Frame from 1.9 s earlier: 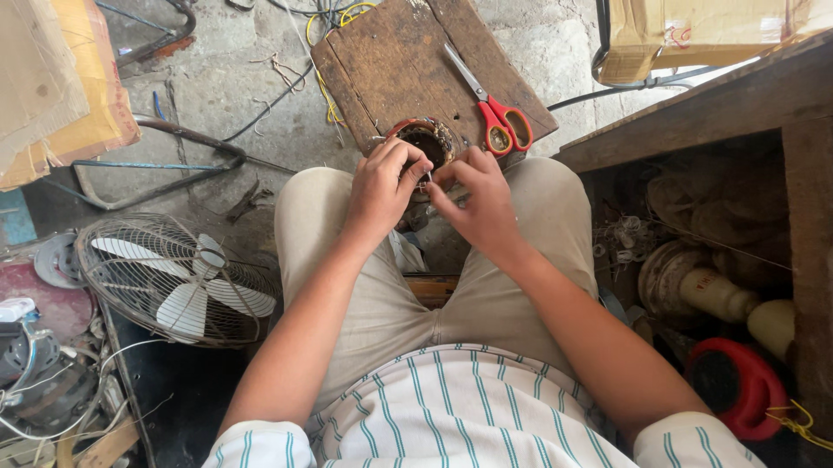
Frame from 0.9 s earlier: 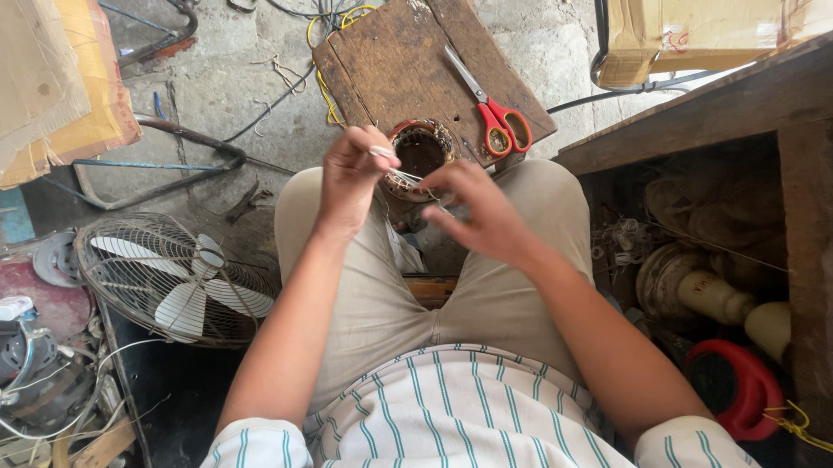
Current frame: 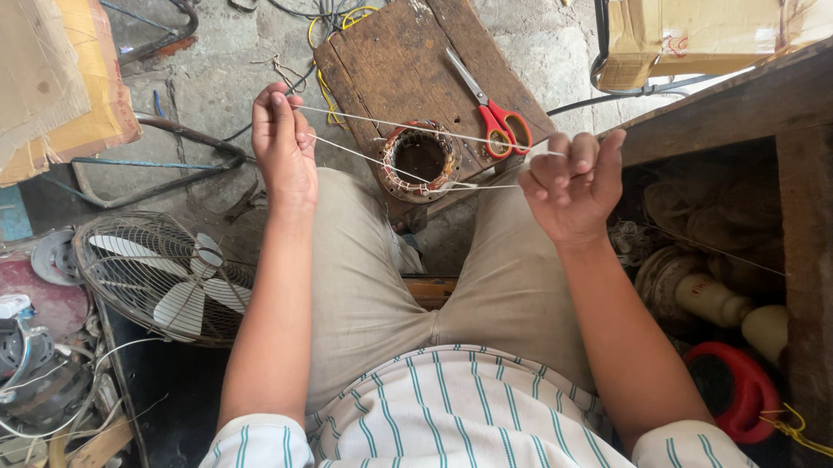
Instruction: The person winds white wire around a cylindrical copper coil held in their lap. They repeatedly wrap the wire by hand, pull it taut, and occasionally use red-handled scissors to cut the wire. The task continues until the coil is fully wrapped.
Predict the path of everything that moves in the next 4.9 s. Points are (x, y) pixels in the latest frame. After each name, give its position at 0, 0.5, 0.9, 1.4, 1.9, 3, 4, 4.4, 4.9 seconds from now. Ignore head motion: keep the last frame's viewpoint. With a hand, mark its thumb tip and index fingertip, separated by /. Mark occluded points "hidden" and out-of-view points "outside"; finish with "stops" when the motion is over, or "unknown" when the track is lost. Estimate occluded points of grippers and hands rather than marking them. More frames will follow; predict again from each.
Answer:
white binding string: (404, 126) (359, 163) (353, 167) (341, 151) (338, 143) (333, 97) (364, 200) (265, 212) (397, 210)
left hand: (276, 99)/(279, 88) (233, 109)/(233, 97) (243, 111)/(233, 84) (240, 107)/(225, 86) (322, 119)/(296, 96) (417, 205)/(426, 164) (290, 183)/(309, 205) (44, 193)/(79, 198) (396, 338)/(379, 316)
right hand: (624, 137)/(581, 180) (463, 214)/(446, 157) (475, 265)/(460, 279) (530, 129)/(514, 99) (428, 198)/(434, 194) (426, 209)/(426, 199) (428, 225)/(431, 222) (425, 276)/(430, 283) (441, 195)/(445, 188)

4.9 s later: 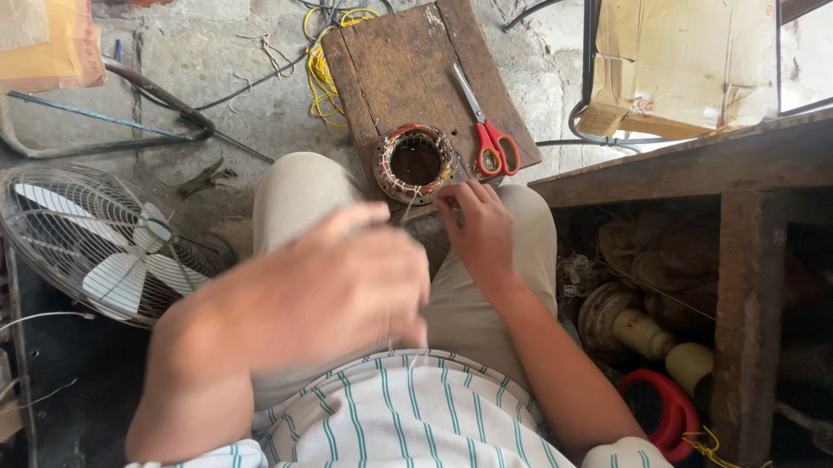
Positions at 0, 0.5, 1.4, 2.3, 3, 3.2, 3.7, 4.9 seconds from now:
white binding string: (409, 212) (372, 251) (396, 253) stops
left hand: (420, 347)/(398, 320) (400, 186)/(405, 186) (436, 182)/(437, 179) (440, 184)/(449, 174) (438, 187)/(449, 164) (433, 178)/(447, 169) (437, 167)/(439, 157) (436, 179)/(438, 170)
right hand: (439, 203)/(445, 197) (424, 199)/(425, 190) (456, 190)/(460, 182) (462, 172)/(463, 172) (460, 173)/(464, 170) (453, 180)/(459, 177) (440, 188)/(447, 181) (443, 187)/(452, 179)

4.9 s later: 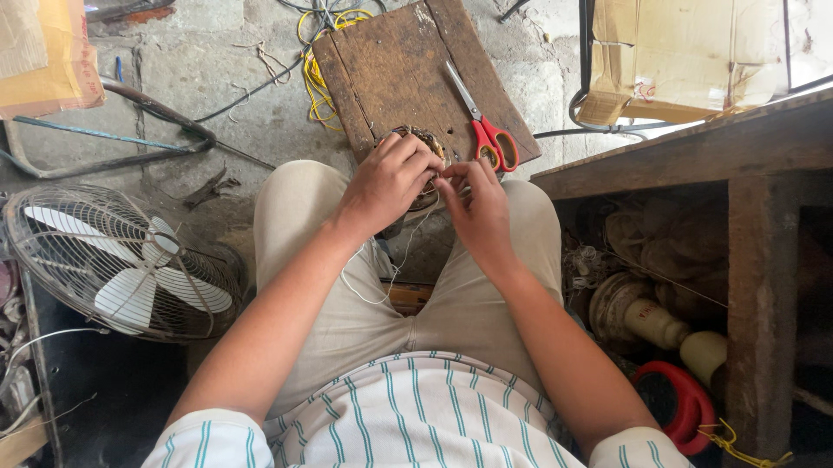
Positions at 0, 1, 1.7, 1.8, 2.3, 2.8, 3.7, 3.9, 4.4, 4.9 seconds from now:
white binding string: (402, 254) (375, 127) (263, 138) (245, 146) (393, 174) (431, 194) (377, 276) (389, 291) (435, 225) (425, 219)
left hand: (432, 175)/(433, 165) (169, 77)/(242, 81) (76, 91)/(114, 75) (57, 110)/(90, 87) (259, 95)/(236, 87) (426, 214)/(440, 175) (160, 431)/(227, 384) outside (418, 226)/(421, 210) (420, 183)/(429, 183)
right hand: (440, 182)/(448, 174) (542, 168)/(516, 196) (507, 164)/(520, 130) (458, 183)/(467, 165) (445, 193)/(452, 187) (437, 214)/(443, 201) (511, 161)/(507, 201) (470, 162)/(471, 198) (433, 197)/(440, 189) (437, 205)/(450, 204)

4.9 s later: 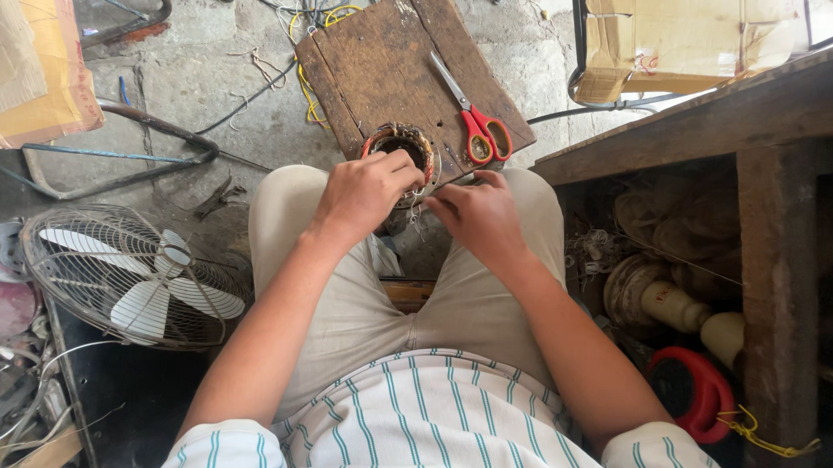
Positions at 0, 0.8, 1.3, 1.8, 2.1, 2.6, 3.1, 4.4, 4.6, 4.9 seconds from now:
white binding string: (416, 217) (421, 211) (421, 203) (365, 144) (315, 133) (263, 166) (337, 176) (444, 272) (305, 284) (329, 317)
left hand: (407, 181)/(417, 181) (423, 172)/(408, 159) (423, 177)/(428, 179) (192, 100)/(237, 150) (54, 112)/(107, 87) (34, 148)/(86, 117) (277, 105)/(266, 103) (394, 299)/(362, 291) (85, 439)/(159, 389) outside/(220, 460)
right hand: (428, 201)/(442, 200) (423, 198)/(433, 186) (488, 161)/(456, 190) (547, 159)/(496, 201) (512, 168)/(494, 196) (450, 167)/(460, 148) (419, 199)/(427, 197) (501, 278)/(513, 218) (431, 239)/(429, 213) (432, 237)/(436, 234)

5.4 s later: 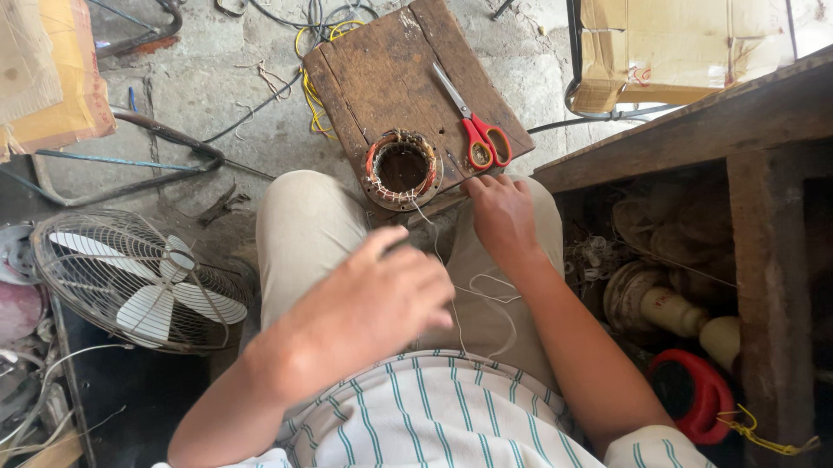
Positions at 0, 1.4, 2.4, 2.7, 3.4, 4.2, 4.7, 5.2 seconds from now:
white binding string: (462, 289) (461, 270) (460, 273) (472, 263) (466, 204) (405, 159) (454, 179) (320, 138)
left hand: (446, 328)/(438, 302) (412, 161)/(416, 158) (429, 168)/(423, 166) (426, 165)/(421, 161) (432, 171)/(426, 167) (341, 120)/(327, 124) (411, 196)/(409, 197) (24, 100)/(39, 85)
right hand: (479, 198)/(467, 188) (451, 185)/(455, 178) (426, 201)/(433, 179) (485, 168)/(461, 173) (468, 190)/(449, 180) (425, 215)/(421, 188) (553, 186)/(489, 175) (535, 160)/(519, 190)

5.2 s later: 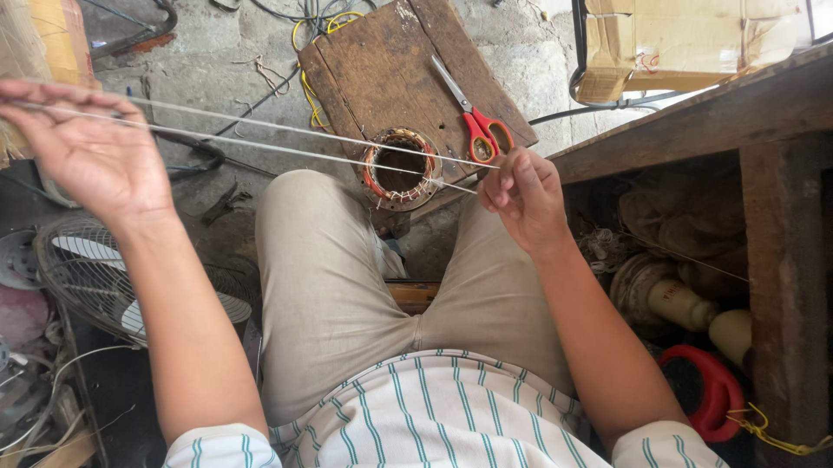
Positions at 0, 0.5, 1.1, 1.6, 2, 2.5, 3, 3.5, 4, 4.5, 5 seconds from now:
white binding string: (299, 140) (248, 161) (336, 172) (344, 171) (346, 171) (343, 169) (433, 175) (438, 188) (420, 171) (276, 139) (289, 173)
left hand: (12, 112)/(25, 97) (70, 145)/(52, 132) (228, 123)/(202, 110) (429, 192)/(431, 168) (430, 195)/(423, 167) (434, 195)/(429, 163) (438, 185)/(421, 178) (434, 169)/(424, 166) (292, 149)/(337, 193) outside (147, 133)/(174, 145)
right hand: (529, 153)/(513, 184) (466, 174)/(467, 165) (433, 188)/(437, 182) (437, 194)/(441, 183) (436, 184)/(436, 178) (442, 186)/(449, 175) (445, 180)/(442, 170) (454, 186)/(461, 193) (525, 144)/(512, 188) (535, 137)/(531, 166) (468, 157)/(466, 126)

